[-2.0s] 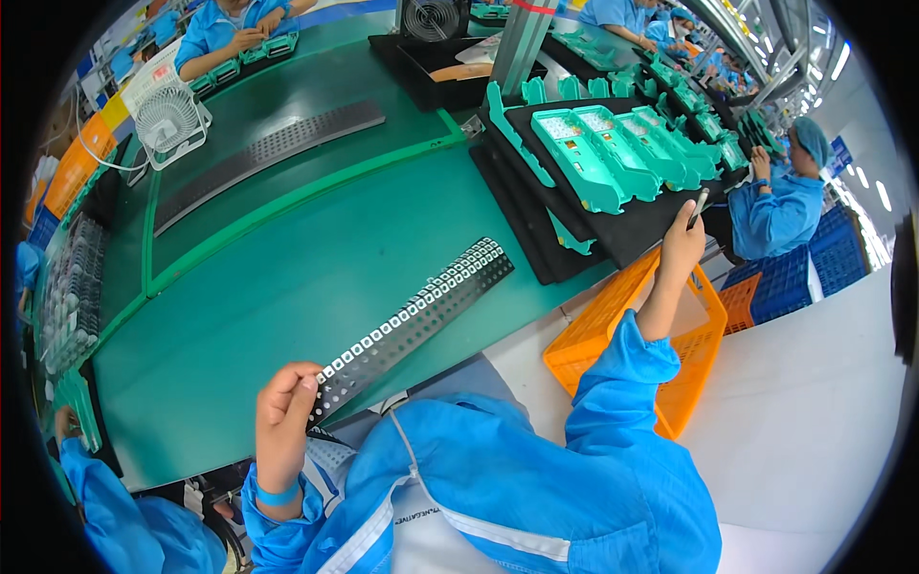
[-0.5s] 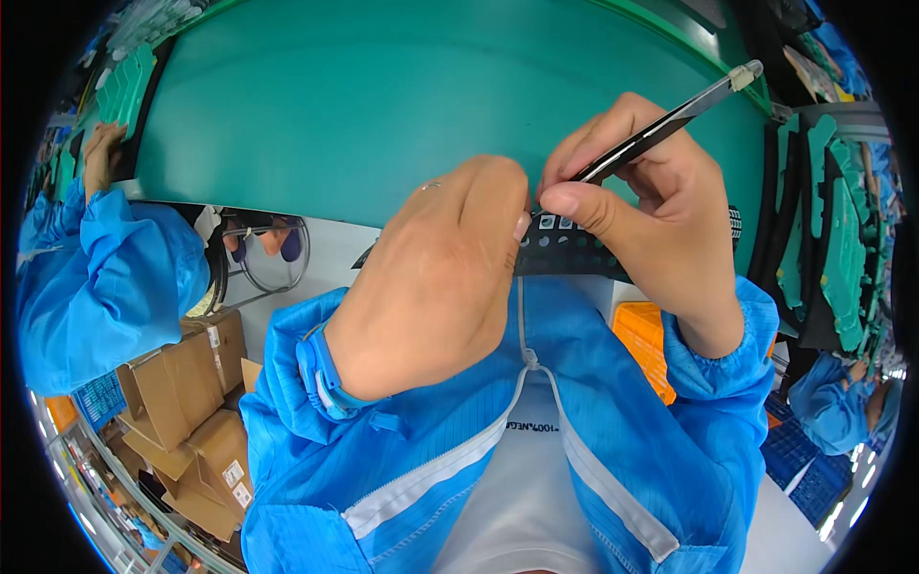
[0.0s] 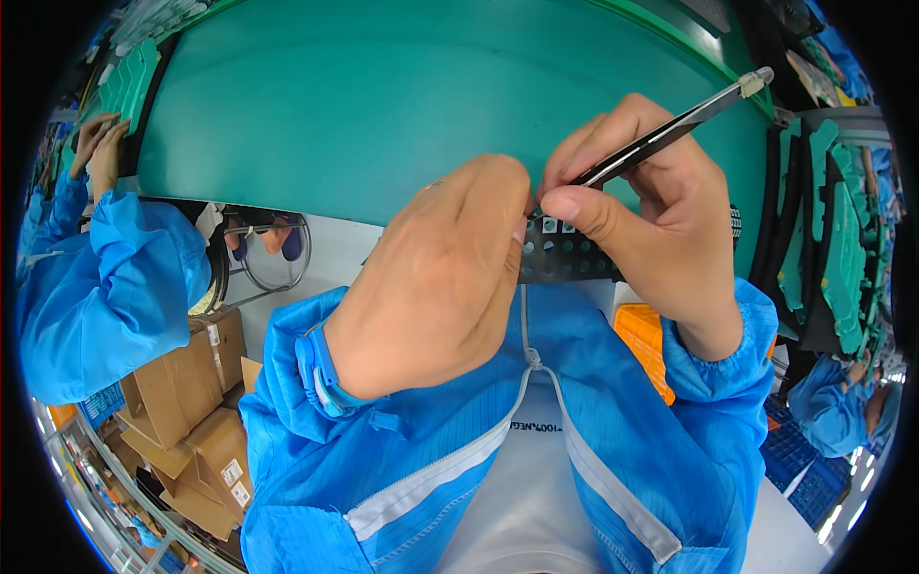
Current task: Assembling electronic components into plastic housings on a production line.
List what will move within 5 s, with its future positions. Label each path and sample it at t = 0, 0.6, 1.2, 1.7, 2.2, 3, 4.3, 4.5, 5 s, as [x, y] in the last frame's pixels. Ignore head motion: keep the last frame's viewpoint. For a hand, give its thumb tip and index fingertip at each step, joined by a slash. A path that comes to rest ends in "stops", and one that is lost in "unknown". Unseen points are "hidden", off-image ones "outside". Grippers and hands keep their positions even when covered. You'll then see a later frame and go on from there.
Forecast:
black perforated strip of square stickers: [574, 250] [541, 253] [521, 183] [544, 184] [544, 173] [552, 171] [536, 162] stops
metal tweezers: [658, 138] [647, 249] [727, 115] [753, 125] [744, 143] [739, 162] [744, 166] stops
small black square-frame sticker: hidden hidden [620, 142] [679, 128] [675, 145] [677, 157] stops
left hand: [510, 217]/[513, 217] [501, 204]/[499, 212] [452, 175]/[461, 169] [473, 162]/[476, 153] [493, 152]/[496, 143] [512, 168]/[523, 151] [491, 162]/[508, 138] stops
right hand: [540, 208]/[569, 178] [537, 235]/[575, 218] [659, 115]/[678, 118] [712, 117]/[720, 124] [712, 129]/[715, 140] [712, 149]/[708, 158] [717, 153]/[709, 158] stops

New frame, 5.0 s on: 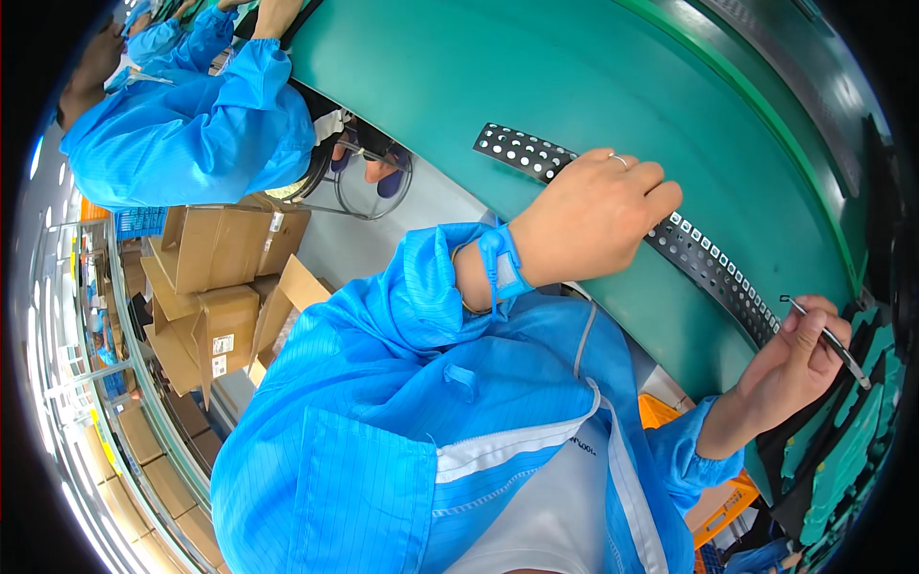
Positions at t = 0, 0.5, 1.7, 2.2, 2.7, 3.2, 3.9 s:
black perforated strip of square stickers: [671, 237] [671, 235] [667, 232] [683, 212] [701, 240] [687, 164] [710, 144]
metal tweezers: [831, 340] [835, 352] [833, 349] [832, 356] [762, 509] [710, 548] [697, 543]
small black square-frame sticker: [784, 298] [795, 304] [791, 302] [778, 387] [750, 466] [715, 514] [702, 513]
left hand: [635, 216]/[654, 205] [634, 209]/[653, 200] [638, 207]/[652, 198] [649, 184]/[656, 178] [636, 175]/[631, 172] [597, 128]/[588, 123] [607, 129]/[595, 120]
right hand: [816, 315]/[811, 315] [826, 329]/[820, 326] [823, 327]/[816, 321] [823, 335]/[817, 328] [754, 501]/[766, 493] [710, 537]/[714, 541] [701, 535]/[699, 539]

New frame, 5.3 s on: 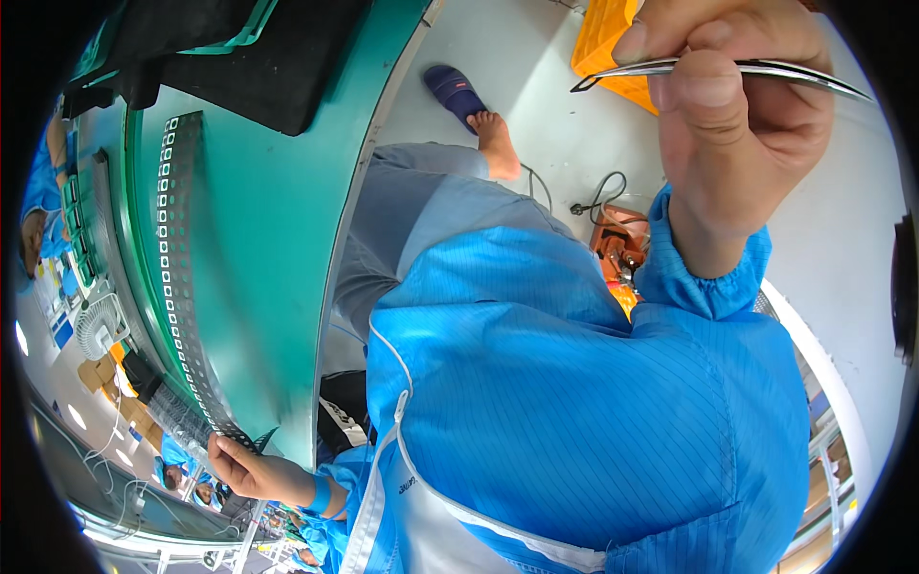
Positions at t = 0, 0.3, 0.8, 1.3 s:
black perforated strip of square stickers: [178, 298] [171, 297] [172, 292] [213, 291]
metal tweezers: [732, 67] [716, 63] [712, 60] [544, 80]
small black square-frame sticker: [582, 86] [559, 92] [533, 99] [389, 208]
left hand: [218, 441]/[214, 429] [213, 451]/[212, 438] [214, 448]/[211, 436] [233, 451]/[227, 444]
right hand: [660, 77]/[718, 35] [603, 51]/[689, 12] [607, 39]/[691, 7] [458, 157]/[481, 96]

